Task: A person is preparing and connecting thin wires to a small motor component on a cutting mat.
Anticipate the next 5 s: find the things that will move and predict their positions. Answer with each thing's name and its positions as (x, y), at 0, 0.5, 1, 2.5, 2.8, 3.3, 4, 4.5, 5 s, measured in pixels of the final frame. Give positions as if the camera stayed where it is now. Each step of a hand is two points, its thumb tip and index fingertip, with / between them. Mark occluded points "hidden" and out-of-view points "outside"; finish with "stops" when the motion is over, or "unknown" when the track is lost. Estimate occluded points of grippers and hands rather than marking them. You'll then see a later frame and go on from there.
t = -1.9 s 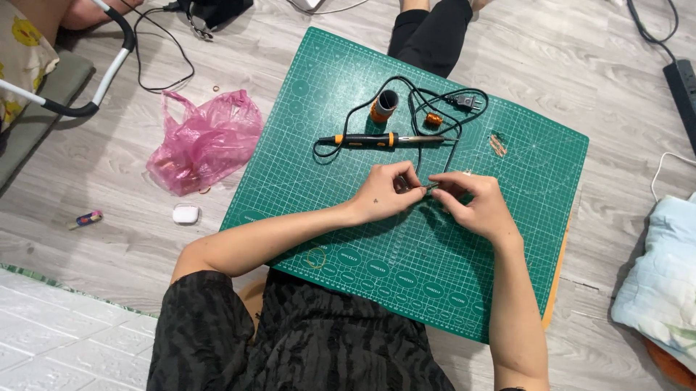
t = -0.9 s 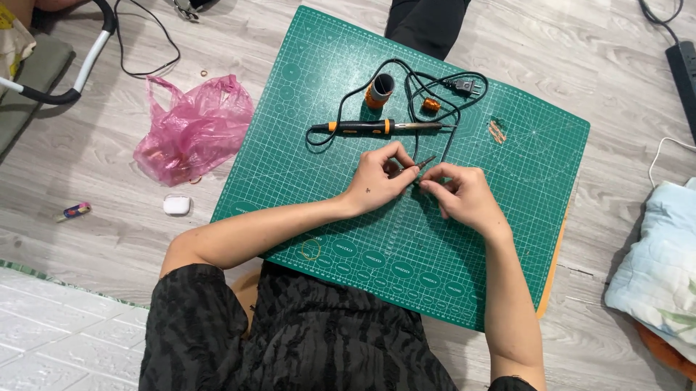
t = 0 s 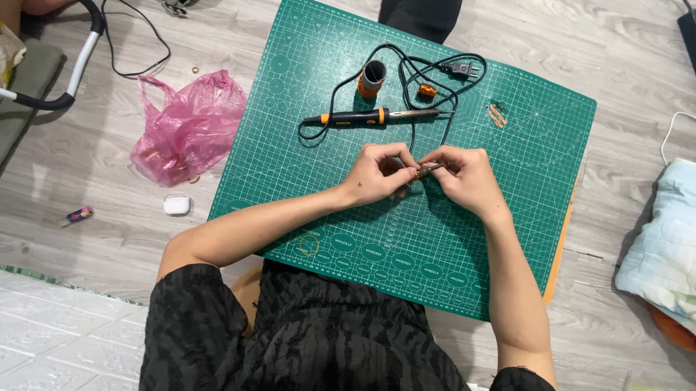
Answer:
left hand: (410, 170)/(416, 174) (414, 180)/(420, 176) (417, 184)/(427, 167) (404, 155)/(414, 157) (421, 190)/(422, 175) (409, 195)/(416, 184) (425, 199)/(417, 175) (425, 199)/(430, 167) (425, 187)/(433, 160)
right hand: (428, 165)/(422, 164) (423, 160)/(425, 158) (433, 155)/(437, 162) (433, 168)/(425, 167) (426, 170)/(424, 165) (425, 165)/(438, 166) (426, 163)/(436, 167) (440, 149)/(442, 152) (450, 150)/(448, 152)

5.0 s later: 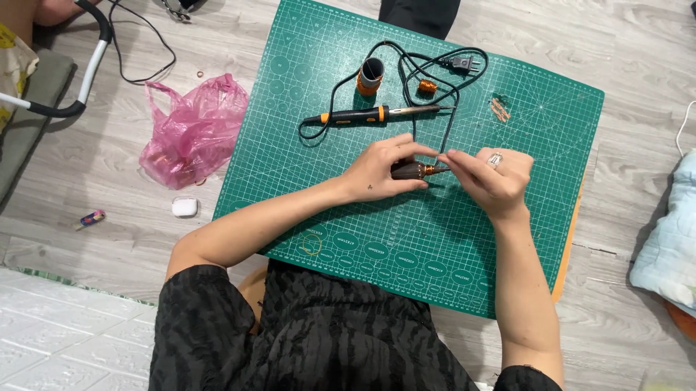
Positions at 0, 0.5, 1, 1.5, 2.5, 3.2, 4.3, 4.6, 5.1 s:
brown and orange screwdriver: (412, 171) (404, 151) (396, 142) (408, 162) (414, 184) (410, 174) (404, 158) stops
left hand: (427, 185)/(433, 158) (424, 163)/(424, 140) (418, 147)/(413, 125) (427, 176)/(429, 154) (425, 201)/(434, 155) (427, 185)/(427, 165) (421, 166)/(421, 145) stops
right hand: (449, 148)/(447, 149) (444, 150)/(441, 152) (449, 146)/(431, 146) (447, 153)/(432, 148) (437, 160)/(444, 160) (434, 159)/(442, 166) (460, 153)/(433, 159) (459, 152)/(433, 158) (451, 152)/(431, 156)

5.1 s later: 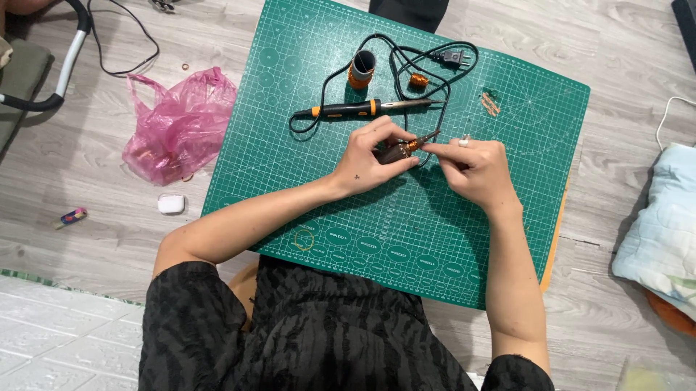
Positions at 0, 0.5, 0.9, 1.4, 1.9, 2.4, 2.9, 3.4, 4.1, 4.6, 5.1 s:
brown and orange screwdriver: (397, 152) (407, 173) (407, 175) (405, 172) (400, 159) (399, 158) (402, 161) (408, 181) (407, 180) (399, 155) (395, 147)
left hand: (417, 160)/(417, 139) (420, 190)/(426, 158) (419, 190)/(424, 156) (418, 183)/(420, 166) (415, 165)/(413, 149) (414, 163)/(412, 145) (419, 170)/(419, 150) (418, 197)/(426, 166) (421, 194)/(423, 170) (416, 163)/(414, 144) (414, 152)/(412, 134)
right hand: (445, 146)/(425, 150) (429, 159)/(429, 155) (431, 149)/(436, 152) (431, 153)/(445, 159) (437, 161)/(432, 168) (446, 160)/(433, 165) (445, 158)/(437, 167) (432, 151)/(438, 153) (429, 151)/(439, 155) (435, 151)/(449, 164) (437, 153)/(431, 152)

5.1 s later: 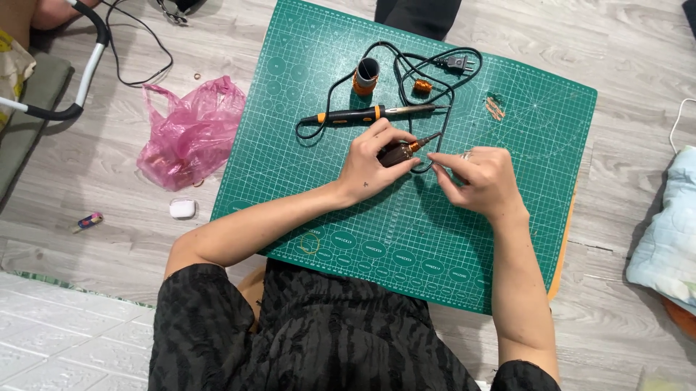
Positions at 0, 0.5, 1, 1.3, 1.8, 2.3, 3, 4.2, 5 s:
brown and orange screwdriver: (398, 154) (398, 155) (398, 155) (400, 157) (398, 154) (409, 187) (408, 186) (411, 181) (402, 155)
left hand: (417, 159)/(414, 141) (419, 159)/(413, 142) (418, 160)/(413, 142) (417, 160)/(416, 145) (418, 158)/(414, 142) (424, 196)/(427, 180) (424, 191)/(427, 182) (425, 193)/(429, 170) (420, 161)/(417, 144)
right hand: (439, 160)/(434, 159) (433, 164)/(422, 166) (443, 159)/(431, 161) (445, 161)/(432, 163) (442, 159)/(429, 160) (433, 168)/(436, 170) (434, 159)/(436, 160) (429, 162)/(452, 168) (437, 157)/(435, 160)

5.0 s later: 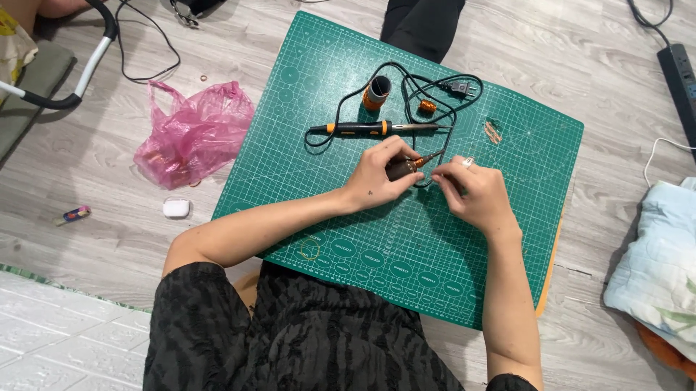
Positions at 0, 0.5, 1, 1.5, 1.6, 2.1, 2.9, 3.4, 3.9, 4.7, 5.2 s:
brown and orange screwdriver: (403, 168) (407, 173) (407, 171) (410, 197) (411, 203) (414, 216) (417, 211) (416, 189) (410, 172) (413, 167) (408, 167)
left hand: (420, 175)/(419, 158) (423, 180)/(423, 163) (425, 179)/(424, 161) (425, 212)/(431, 199) (424, 219)/(431, 207) (423, 227)/(429, 214) (424, 222)/(428, 203) (431, 194)/(430, 183) (425, 177)/(425, 164) (412, 151)/(426, 150) (415, 153)/(423, 163)
right hand: (437, 172)/(435, 175) (445, 177)/(439, 179) (445, 178)/(435, 180) (430, 189)/(436, 190) (432, 188)/(445, 190) (432, 184)/(454, 190) (432, 186)/(451, 196) (444, 179)/(458, 194) (445, 175)/(444, 178) (443, 175)/(429, 168) (437, 176)/(424, 168)

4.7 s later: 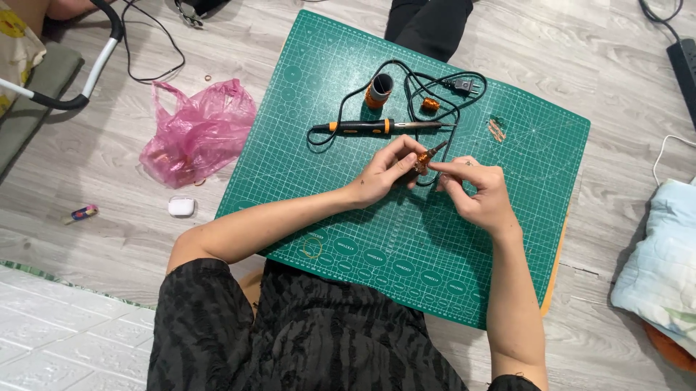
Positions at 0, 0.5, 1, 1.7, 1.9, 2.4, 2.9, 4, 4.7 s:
brown and orange screwdriver: (415, 166) (410, 166) (412, 166) (405, 165) (398, 163) stops
left hand: (415, 150)/(429, 149) (417, 152)/(426, 162) (417, 153)/(430, 160) (411, 146)/(423, 158) (407, 138)/(419, 151) (407, 137)/(418, 148) (407, 135)/(417, 146) (402, 133)/(413, 142) (399, 133)/(412, 141)
right hand: (445, 174)/(431, 167) (439, 175)/(426, 167) (438, 176)/(426, 169) (433, 159)/(430, 159) (432, 161)/(435, 164) (420, 179)/(419, 185) (440, 169)/(425, 183) (402, 190)/(405, 194) (384, 209)/(380, 212)

